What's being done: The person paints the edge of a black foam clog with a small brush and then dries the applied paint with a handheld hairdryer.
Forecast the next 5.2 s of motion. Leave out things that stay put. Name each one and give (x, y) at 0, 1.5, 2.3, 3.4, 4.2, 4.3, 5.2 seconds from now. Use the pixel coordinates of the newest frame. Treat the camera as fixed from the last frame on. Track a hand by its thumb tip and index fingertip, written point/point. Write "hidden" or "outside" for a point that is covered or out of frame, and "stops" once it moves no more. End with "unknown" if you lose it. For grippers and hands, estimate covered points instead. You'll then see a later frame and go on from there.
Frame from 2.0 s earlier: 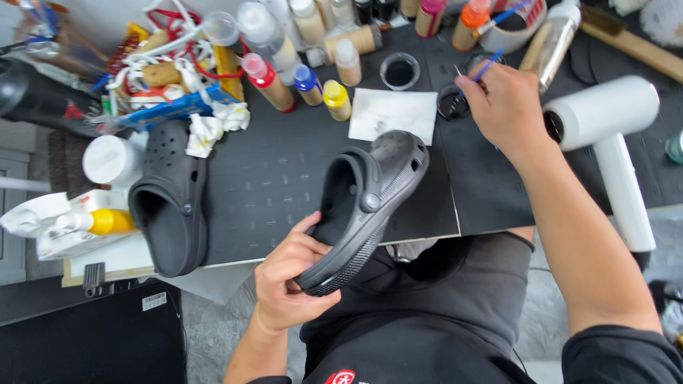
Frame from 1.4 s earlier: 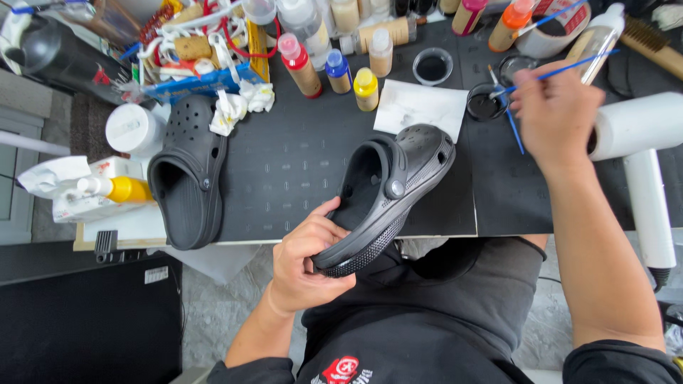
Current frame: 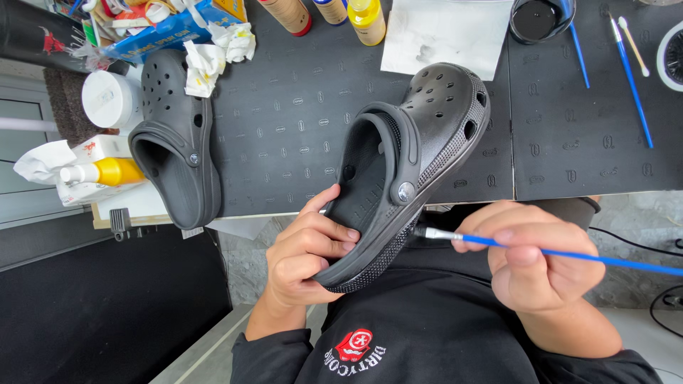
blue flat-tipped paintbrush: (555, 254) (562, 294) (546, 301) (562, 238) (514, 336) (546, 330) (567, 292)
left hand: (367, 260)/(317, 266) (374, 274)/(325, 268) (373, 273)/(316, 261) (367, 272)/(314, 265) (377, 271)/(323, 268) (379, 267)/(330, 271) (369, 268)/(334, 266)
right hand: (523, 245)/(507, 232) (513, 270)/(507, 249) (492, 281)/(487, 258) (525, 229)/(506, 211) (474, 321)/(484, 295) (488, 303)/(501, 279) (533, 293)/(510, 259)

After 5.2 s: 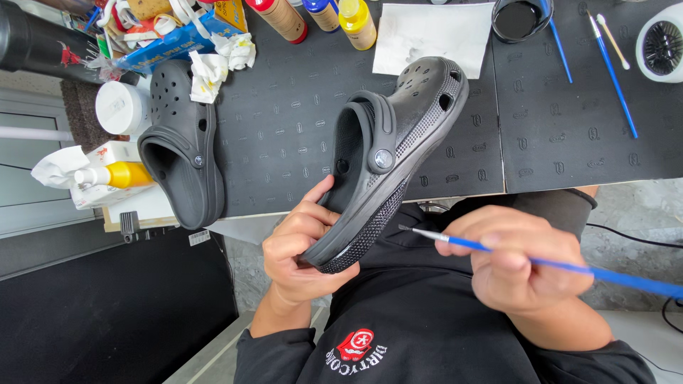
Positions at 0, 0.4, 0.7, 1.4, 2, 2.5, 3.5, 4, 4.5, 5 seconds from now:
black foam clog: (382, 162) (388, 166) (389, 167) (383, 164) (369, 156) (383, 161) (373, 151) (399, 138) (399, 135) (394, 137)
blue flat-tipped paintbrush: (539, 261) (536, 224) (508, 260) (510, 273) (479, 295) (479, 305) (459, 323) (467, 303) (418, 313) (445, 309)
left hand: (360, 255)/(326, 254) (364, 249)/(310, 257) (362, 249)/(307, 258) (361, 260)/(311, 253) (350, 239)/(296, 227) (363, 255)/(317, 238) (376, 230)/(329, 240) (359, 270)/(314, 250) (368, 264)/(323, 252) (357, 254)/(329, 257)
right hand: (508, 263)/(488, 235) (523, 227)/(498, 213) (491, 262)/(472, 242) (483, 271)/(473, 243) (440, 278)/(450, 245) (461, 304)/(475, 275) (465, 353)/(471, 302) (450, 304)/(468, 276) (419, 353)/(437, 310) (439, 346)/(458, 305)

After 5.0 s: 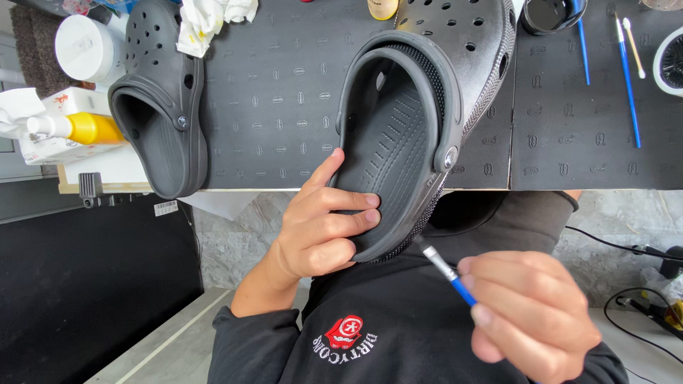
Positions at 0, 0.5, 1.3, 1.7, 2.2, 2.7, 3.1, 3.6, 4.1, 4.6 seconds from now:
black foam clog: (422, 119) (415, 120) (400, 120) (402, 135) (405, 161) (391, 163) (376, 160) (359, 156) (358, 159) (366, 158)
blue flat-tipped paintbrush: (475, 306) (465, 312) (456, 316) (547, 340) (524, 376) (551, 379) (524, 373) (477, 367) (485, 358) (499, 364)
left hand: (368, 242)/(337, 242) (370, 237)/(349, 241) (385, 208)/(370, 226) (405, 221)/(401, 227) (434, 258)/(448, 230) (448, 254)/(464, 223) (428, 250)/(455, 217) (423, 230)/(455, 207) (415, 224)/(443, 180) (425, 236)/(436, 169)
right hand: (470, 345)/(488, 302) (465, 361)/(479, 312) (457, 364)/(478, 318) (556, 382)/(567, 327) outside/(552, 363) outside/(563, 370) outside/(533, 376) outside/(488, 360) (463, 382)/(497, 342) (473, 370)/(505, 335)

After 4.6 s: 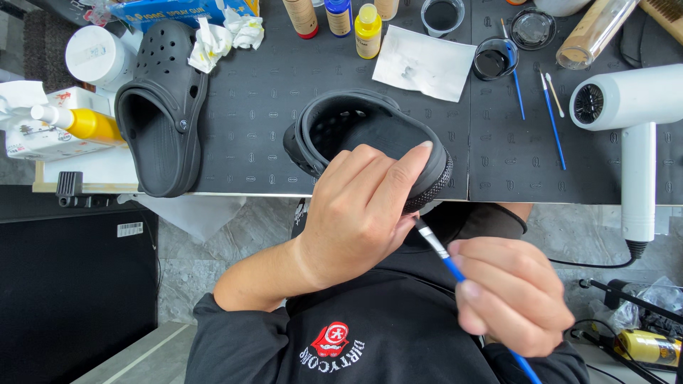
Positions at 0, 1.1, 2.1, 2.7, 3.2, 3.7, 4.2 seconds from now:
black foam clog: (365, 141) (368, 124) (352, 129) (362, 134) (372, 136) (372, 137) (391, 133)
blue flat-tipped paintbrush: (476, 301) (493, 274) (498, 271) (506, 289) (585, 234) (508, 282) (584, 248)
left hand: (410, 213)/(422, 142) (427, 176)/(414, 130) (418, 180)/(415, 140) (419, 180)/(409, 140) (422, 185)/(413, 145) (425, 184)/(415, 148) (436, 196)/(420, 174)
right hand: (455, 308)/(479, 277) (471, 248)/(487, 231) (470, 247)/(490, 231) (483, 269)/(495, 244) (604, 237)/(583, 202) (489, 257)/(509, 239) (609, 255)/(582, 222)

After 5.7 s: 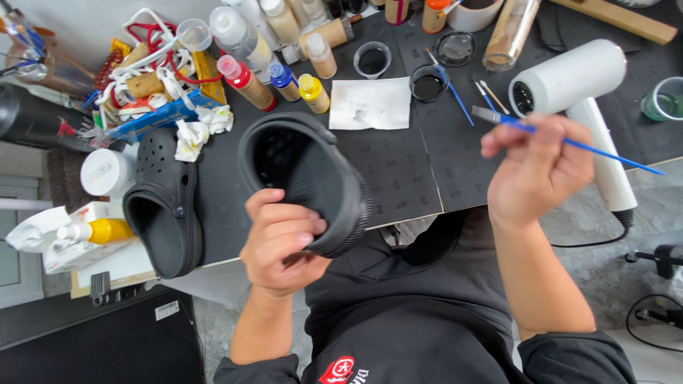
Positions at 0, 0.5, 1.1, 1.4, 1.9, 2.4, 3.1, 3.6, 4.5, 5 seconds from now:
black foam clog: (304, 181) (292, 192) (293, 193) (297, 192) (279, 198) (271, 240) (295, 361) (357, 361) (313, 281) (312, 268)
blue flat-tipped paintbrush: (568, 142) (443, 130) (447, 123) (460, 100) (453, 113) stops
white hairdryer with gold rim: (571, 85) (571, 85) (571, 85) (571, 85) (571, 85) (600, 125) (527, 265) (511, 285) (396, 311) (395, 300)
left hand: (338, 227)/(302, 235) (323, 236)/(289, 249) (325, 233)/(290, 248) (327, 234)/(291, 248) (301, 250)/(246, 247) (319, 286)/(277, 291) (320, 379)/(282, 359) outside/(350, 348) (368, 318)/(349, 296) (358, 326)/(332, 276)
right hand: (550, 126)/(534, 129) (436, 128)/(435, 112) (446, 124)/(438, 112) (461, 106)/(450, 86) (571, 136)/(615, 118) (597, 198)/(615, 183) (503, 306)/(534, 277) (507, 320)/(549, 299) (427, 243)/(449, 255) (413, 230)/(433, 232)

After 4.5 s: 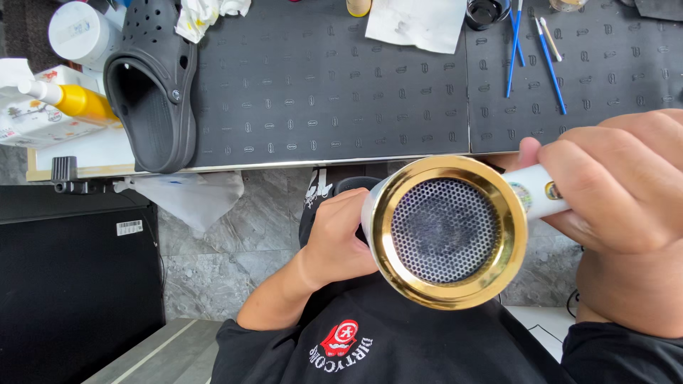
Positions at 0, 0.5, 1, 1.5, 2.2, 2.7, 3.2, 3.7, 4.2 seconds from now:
black foam clog: (352, 188) (352, 174) (352, 206) (354, 196) (341, 206) (332, 197) (329, 198) (353, 211) (333, 209)
white hairdryer with gold rim: (448, 229) (446, 193) (468, 192) (459, 171) (404, 201) (425, 176) (415, 190) (459, 170) (535, 160)
left hand: (407, 236)/(394, 208) (392, 245)/(376, 185) (387, 237)/(373, 193) (390, 218)/(363, 184) (390, 222)/(362, 184) (382, 220)/(357, 196) (386, 224)/(360, 197) (374, 242)/(350, 198) (312, 251)/(292, 186)
right hand: (528, 144)/(558, 158) (509, 129)/(543, 129) (530, 135)/(558, 124) (519, 138)/(545, 124) (511, 134)/(531, 116) (518, 136)/(535, 114) (524, 146)/(537, 124) (538, 136)/(549, 110) (565, 119)/(575, 88)

